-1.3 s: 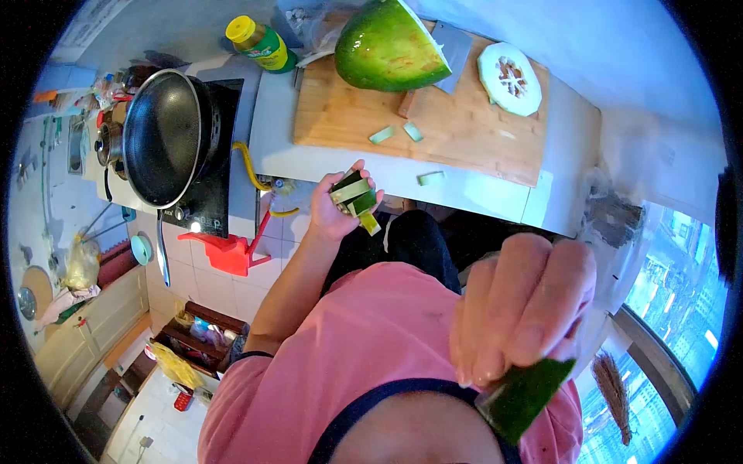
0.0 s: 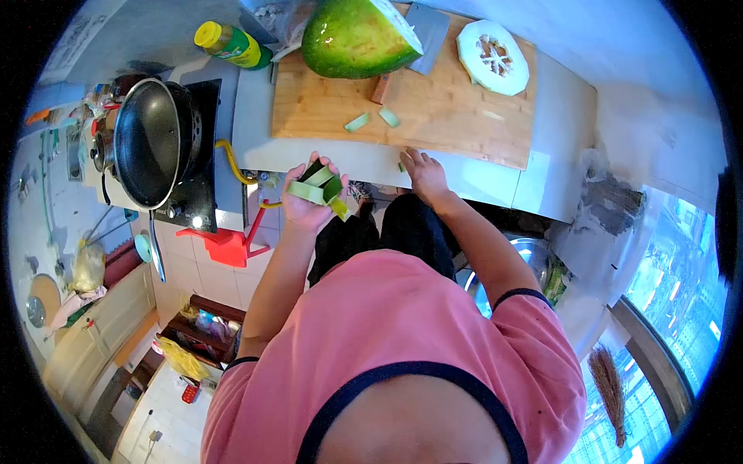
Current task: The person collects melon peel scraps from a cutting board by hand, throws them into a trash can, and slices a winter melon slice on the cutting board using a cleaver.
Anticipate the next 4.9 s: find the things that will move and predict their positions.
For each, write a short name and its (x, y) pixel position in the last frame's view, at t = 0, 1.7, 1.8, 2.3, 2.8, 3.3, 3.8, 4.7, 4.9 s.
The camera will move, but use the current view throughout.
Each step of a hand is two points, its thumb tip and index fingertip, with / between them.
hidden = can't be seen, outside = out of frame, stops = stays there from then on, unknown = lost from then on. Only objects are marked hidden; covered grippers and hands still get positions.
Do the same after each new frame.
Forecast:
bunch of green melon peel scraps: (318, 188) (337, 169) (340, 171) (346, 170) (330, 184) (321, 191) (305, 202) (295, 196) (294, 195)
melon peel strip with dark skin: (403, 166) (525, 139) (494, 121) (458, 102) (409, 107) (419, 105) (419, 88) (394, 99) (412, 130)
left hand: (301, 168)/(313, 156) (324, 150)/(337, 137) (324, 151)/(337, 139) (329, 151)/(343, 139) (312, 168)/(324, 153) (302, 179)/(312, 162) (287, 188)/(297, 173) (278, 182)/(291, 167) (277, 180)/(289, 166)
right hand: (403, 176)/(405, 159) (512, 146)/(512, 141) (489, 138)/(489, 131) (465, 119)/(464, 108) (421, 116)/(418, 111) (429, 118)/(421, 108) (424, 111)/(416, 96) (407, 121)/(398, 107) (418, 141)/(411, 131)

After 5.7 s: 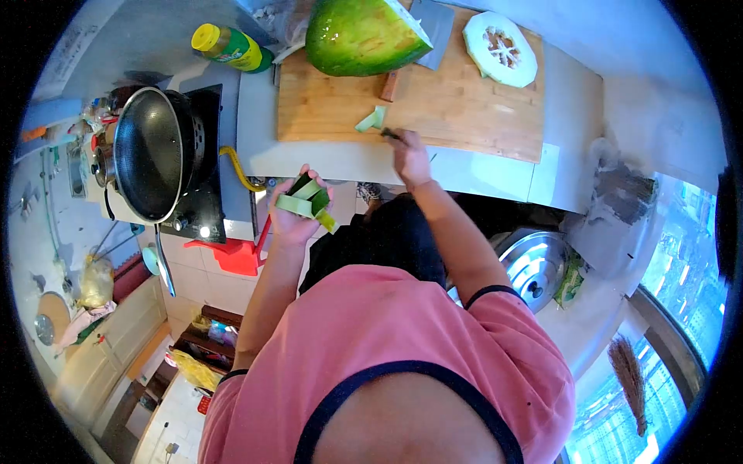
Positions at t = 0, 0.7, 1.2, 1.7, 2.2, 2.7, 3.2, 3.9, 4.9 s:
bunch of green melon peel scraps: (305, 198) (292, 208) (309, 196) (343, 179) (368, 172) (370, 173) (357, 180) (322, 206) (306, 207)
melon peel strip with dark skin: (389, 133) (495, 142) (523, 146) (537, 144) (532, 133) (528, 123) (532, 110) (407, 117) (374, 139)
left hand: (290, 182)/(304, 167) (278, 191)/(291, 178) (295, 178)/(310, 164) (329, 159)/(346, 147) (353, 150)/(370, 137) (355, 151)/(369, 136) (338, 161)/(351, 145) (301, 191)/(310, 175) (289, 192)/(302, 176)
right hand: (402, 146)/(394, 137) (487, 153)/(484, 141) (511, 156)/(512, 144) (523, 152)/(525, 147) (524, 148)/(526, 137) (522, 137)/(523, 127) (526, 125)/(526, 114) (423, 128)/(417, 117) (391, 152)/(382, 142)

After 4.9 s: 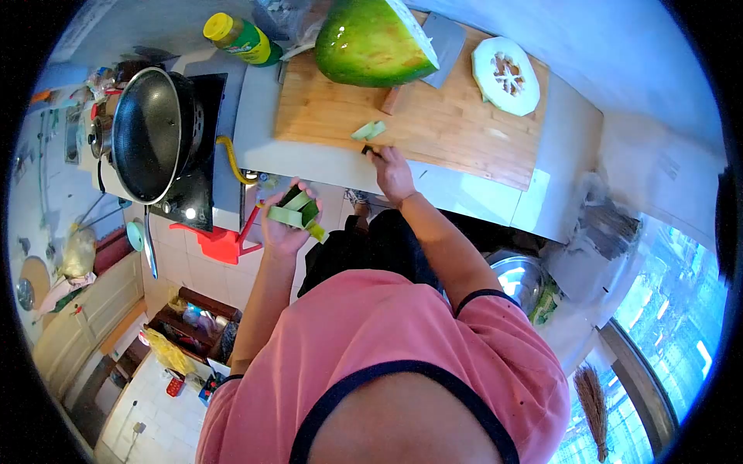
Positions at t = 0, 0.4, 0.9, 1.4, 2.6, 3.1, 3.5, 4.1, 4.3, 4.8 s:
bunch of green melon peel scraps: (295, 210) (285, 209) (284, 212) (298, 201) (317, 188) (308, 190) (321, 189) (333, 183) (327, 188) (324, 192)
melon peel strip with dark skin: (368, 150) (382, 184) (386, 180) (423, 163) (506, 171) (481, 157) (423, 152) (461, 146) (519, 161) (515, 154)
left hand: (280, 194)/(294, 180) (270, 195)/(284, 180) (269, 197)/(283, 183) (284, 183)/(300, 169) (306, 168)/(321, 157) (295, 171)/(311, 159) (309, 170)/(325, 158) (321, 164)/(338, 153) (315, 169)/(332, 158) (311, 173)/(327, 161)
right hand: (383, 164)/(376, 153) (383, 189)/(378, 181) (394, 184)/(393, 173) (427, 171)/(421, 161) (498, 171)/(499, 172) (475, 160)/(478, 161) (435, 161)/(438, 154) (471, 155)/(472, 148) (512, 162)/(513, 160) (511, 158)/(513, 157)

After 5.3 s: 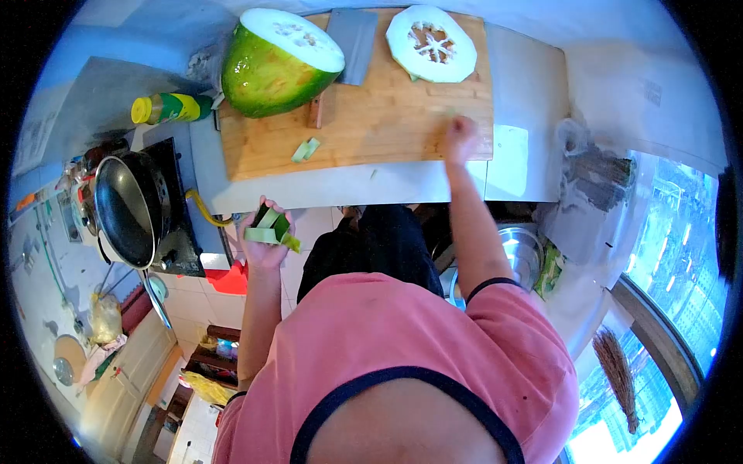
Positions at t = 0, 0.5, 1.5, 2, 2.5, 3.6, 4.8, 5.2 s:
bunch of green melon peel scraps: (269, 227) (273, 229) (284, 213) (292, 212) (305, 203) (268, 230) (256, 250) (261, 248)
melon peel strip with dark skin: (450, 118) (423, 104) (464, 150) (446, 154) (447, 148) (346, 149) (336, 141) (327, 145)
left hand: (253, 214)/(263, 198) (255, 217)/(266, 200) (269, 196)/(283, 182) (278, 194)/(291, 179) (289, 184)/(302, 170) (252, 218)/(264, 202) (241, 240)/(251, 226) (247, 236)/(258, 224)
right hand: (448, 121)/(450, 121) (425, 110)/(425, 106) (468, 155)/(468, 151) (456, 163)/(455, 157) (456, 156)/(458, 150) (363, 155)/(362, 149) (348, 145)/(342, 140) (345, 147)/(337, 141)

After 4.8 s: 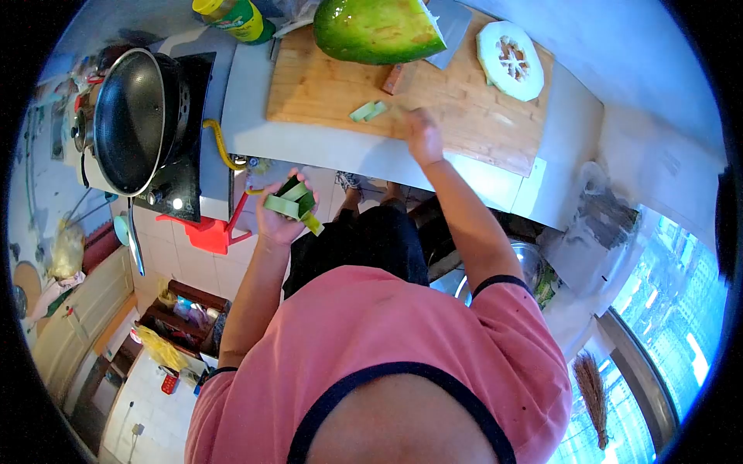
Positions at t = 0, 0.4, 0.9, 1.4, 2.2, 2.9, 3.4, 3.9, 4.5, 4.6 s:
bunch of green melon peel scraps: (291, 201) (297, 200) (295, 200) (312, 188) (283, 193) (291, 190) (310, 187) (306, 195) (290, 199) (286, 198)
melon peel strip with dark skin: (403, 113) (393, 113) (412, 126) (372, 158) hidden hidden hidden hidden hidden hidden
small pale green peel piece: (375, 111) (375, 111) (375, 111) (375, 111) (411, 116) (441, 122) (451, 91) (415, 90) (349, 123) (356, 122)
small pale green peel piece: (361, 111) (361, 111) (361, 111) (361, 111) (358, 117) (348, 94) stops
left hand: (277, 184)/(293, 171) (285, 182)/(302, 171) (284, 182)/(300, 171) (301, 167)/(319, 160) (271, 172)/(288, 162) (277, 170)/(294, 156) (294, 167)/(311, 152) (289, 176)/(306, 159) (272, 181)/(289, 165) (268, 180)/(285, 165)
right hand: (414, 121)/(410, 113) (411, 121)/(405, 113) (418, 132)/(416, 125) (376, 157)/(374, 154) (374, 126)/(368, 108) (445, 127)/(447, 116) (451, 99)/(451, 98) (423, 102)/(422, 99) (360, 127)/(359, 122) (369, 128)/(369, 122)

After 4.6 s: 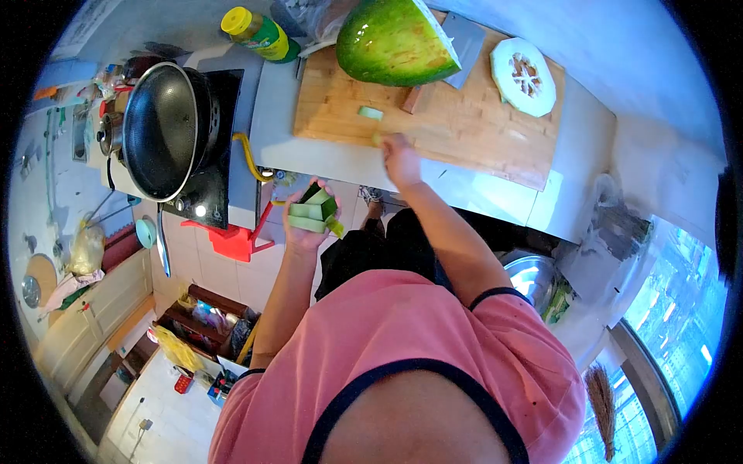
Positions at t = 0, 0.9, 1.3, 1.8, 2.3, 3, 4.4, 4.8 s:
bunch of green melon peel scraps: (313, 210) (284, 219) (313, 209) (328, 211) (344, 213) (350, 211) (327, 215) (324, 212)
small pale green peel piece: (378, 139) (344, 153) (416, 158) (451, 142) (454, 139) (449, 110) (391, 107) (489, 119)
left hand: (297, 193)/(313, 179) (270, 203)/(284, 189) (304, 189)/(320, 179) (315, 191)/(333, 179) (329, 196)/(346, 181) (334, 193)/(349, 178) (310, 199)/(326, 184) (311, 196)/(326, 183)
right hand: (391, 146)/(391, 140) (348, 155)/(348, 149) (423, 159)/(414, 156) (453, 150)/(457, 149) (460, 147)/(461, 140) (456, 120)/(456, 117) (398, 115)/(392, 103) (483, 121)/(491, 111)

